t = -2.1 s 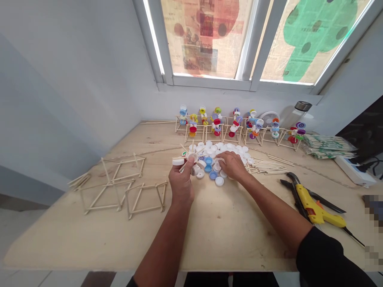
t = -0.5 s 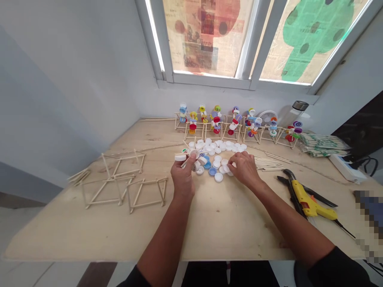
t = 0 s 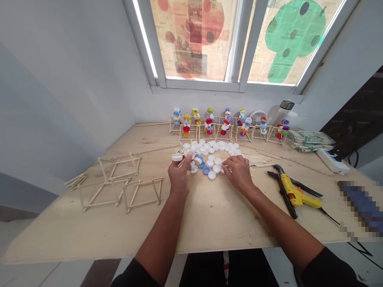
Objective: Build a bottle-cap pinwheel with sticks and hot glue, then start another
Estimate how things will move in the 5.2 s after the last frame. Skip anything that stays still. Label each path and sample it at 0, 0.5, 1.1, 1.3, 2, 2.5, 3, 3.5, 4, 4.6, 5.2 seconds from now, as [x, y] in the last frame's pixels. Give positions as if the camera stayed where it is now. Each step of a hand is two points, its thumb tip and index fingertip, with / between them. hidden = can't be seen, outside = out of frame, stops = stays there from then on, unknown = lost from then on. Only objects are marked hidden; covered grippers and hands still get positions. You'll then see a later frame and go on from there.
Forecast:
white bottle-cap and stick pinwheel: [188, 159] [192, 159] [194, 192] [194, 201] [201, 204] [201, 203] [200, 201] [198, 203] [198, 204] [197, 201] [198, 198]
left hand: [192, 156]/[187, 155] [197, 158]/[191, 157] [189, 192]/[189, 189] [190, 201]/[190, 197] [199, 203]/[199, 198] [198, 202]/[198, 198] [197, 202]/[197, 198] [196, 202]/[196, 199] [197, 204]/[196, 197] [193, 202]/[192, 196] [197, 199]/[193, 193]
right hand: [224, 167]/[223, 168] [241, 209]/[234, 210] [242, 211]/[236, 211] [242, 211]/[237, 211] [243, 211]/[237, 211] [243, 210]/[237, 211] [243, 210]/[236, 211] [242, 210]/[236, 210] [242, 211]/[237, 210] [303, 198]/[296, 191] [302, 201]/[295, 189]

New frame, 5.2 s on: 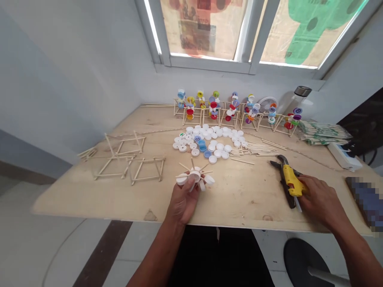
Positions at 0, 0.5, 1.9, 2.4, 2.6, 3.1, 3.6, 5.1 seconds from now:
yellow hot glue gun: [292, 181] [277, 194] [235, 198] [236, 196] [236, 196] [234, 199] [280, 187] [291, 179]
left hand: [194, 177]/[191, 173] [197, 180]/[191, 174] [205, 183]/[197, 177] [205, 183]/[196, 177] [205, 183]/[196, 177] [202, 182]/[194, 180] [201, 181]/[192, 180] [189, 179]/[186, 173]
right hand: [301, 192]/[297, 181] [260, 201]/[257, 192] [230, 197]/[234, 203] [231, 196]/[235, 202] [231, 196]/[235, 202] [229, 200]/[234, 207] [276, 190]/[274, 181] [223, 157]/[224, 154]

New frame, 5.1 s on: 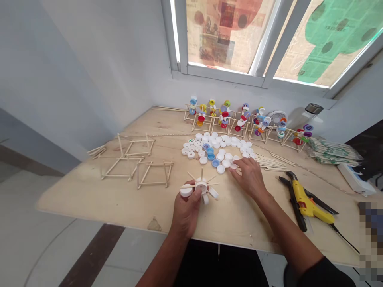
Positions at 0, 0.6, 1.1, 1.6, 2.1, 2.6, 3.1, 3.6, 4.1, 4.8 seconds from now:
white bottle-cap and stick pinwheel: [200, 187] [201, 188] [210, 192] [212, 191] [214, 192] [214, 192] [213, 193] [214, 193] [214, 193] [228, 200]
white bottle cap: [234, 167] [230, 166] [234, 194] [240, 191] [234, 190] [232, 190] [231, 191] [231, 191] [230, 192] hidden
left hand: [201, 190]/[196, 183] [202, 191]/[196, 183] [213, 194]/[206, 187] [216, 196]/[208, 187] [217, 196]/[210, 187] [216, 197]/[210, 188] [215, 197]/[209, 188] [216, 197]/[210, 189] [215, 196]/[210, 187] [233, 205]/[224, 176]
right hand: [232, 169]/[233, 166] [230, 171]/[232, 168] [234, 199]/[234, 192] [242, 199]/[236, 185] [234, 197]/[230, 184] [231, 197]/[227, 184] [230, 197]/[226, 185] [230, 196]/[226, 186] [234, 198]/[230, 181] [231, 202]/[229, 198]

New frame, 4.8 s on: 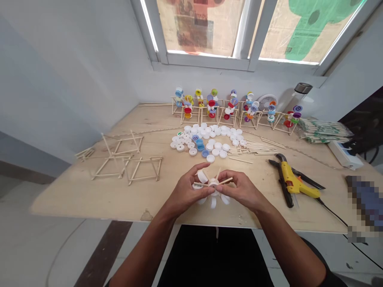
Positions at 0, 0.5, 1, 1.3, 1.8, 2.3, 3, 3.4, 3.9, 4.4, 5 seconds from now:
white bottle-cap and stick pinwheel: [213, 186] [212, 179] [201, 181] [179, 172] [185, 171] [94, 206] [185, 172] [191, 165] [199, 166] stops
white bottle cap: [211, 158] [211, 158] [211, 158] [211, 158] [211, 158] [211, 158] [211, 160] [211, 161] [218, 176] stops
left hand: [216, 190]/[210, 164] [207, 185]/[208, 172] [202, 183]/[203, 176] [178, 175]/[186, 166] [183, 172]/[187, 167] [98, 201]/[113, 193] [184, 174]/[184, 168] [193, 167]/[191, 162] [201, 168]/[198, 165] [199, 166]/[196, 162] [200, 169]/[197, 166]
right hand: [215, 187]/[215, 184] [216, 179]/[218, 177] [224, 172]/[214, 164] [208, 183]/[190, 197] [266, 162]/[260, 165] unknown

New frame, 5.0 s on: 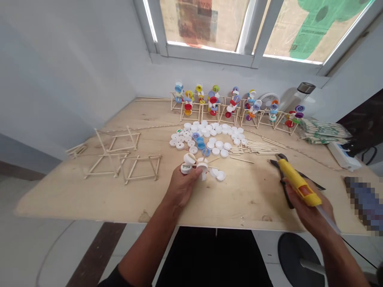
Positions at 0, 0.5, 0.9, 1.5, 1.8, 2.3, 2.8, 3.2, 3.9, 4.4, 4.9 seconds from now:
yellow hot glue gun: [299, 183] [245, 193] [242, 191] [241, 189] [242, 189] [242, 188] [295, 187] [300, 185] [295, 183] stops
white bottle cap: [221, 175] [221, 175] [221, 175] [221, 175] [221, 175] [221, 175] [221, 175] [221, 175] [221, 175] [221, 176] [226, 169]
left hand: [203, 170]/[199, 166] [206, 173]/[199, 164] [209, 175]/[202, 165] [209, 174]/[202, 165] [209, 175]/[202, 165] [208, 174]/[201, 164] [200, 168]/[195, 162] [197, 166]/[195, 162] [196, 165]/[194, 162] [198, 170]/[196, 166] [199, 173]/[196, 166]
right hand: [288, 189]/[288, 183] [236, 197]/[241, 204] [233, 195]/[241, 203] [232, 193]/[242, 203] [234, 193]/[243, 203] [235, 191]/[244, 201] [278, 188]/[278, 178] [301, 189]/[298, 181] [307, 193]/[302, 177] [225, 184]/[224, 173] [226, 174]/[223, 166]

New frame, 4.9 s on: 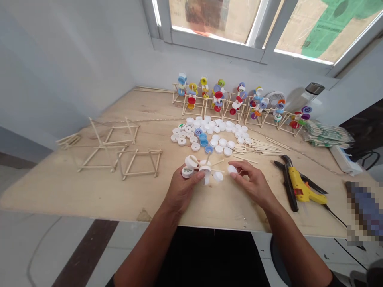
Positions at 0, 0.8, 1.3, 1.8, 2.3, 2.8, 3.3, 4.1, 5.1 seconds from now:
white bottle-cap and stick pinwheel: [202, 168] [206, 173] [207, 173] [209, 176] [218, 181] [214, 177] [205, 172] stops
white bottle cap: [232, 169] [225, 173] [224, 175] [228, 181] hidden hidden hidden hidden hidden
white bottle cap: [227, 151] [227, 151] [227, 151] [227, 151] [227, 151] [227, 151] [227, 151] [225, 163] [233, 172]
left hand: [205, 173]/[200, 165] [209, 178]/[205, 168] [210, 178]/[206, 170] [211, 177]/[208, 164] [222, 186]/[215, 167] [215, 185]/[212, 176] [206, 175]/[201, 169] [205, 174]/[200, 165] [207, 174]/[202, 168]
right hand: [231, 175]/[228, 166] [224, 179]/[219, 169] [223, 181]/[218, 171] [236, 172]/[229, 167] [222, 185]/[221, 184] [218, 181]/[218, 179] [235, 157]/[231, 155] [227, 167]/[226, 164] [311, 196]/[305, 183]

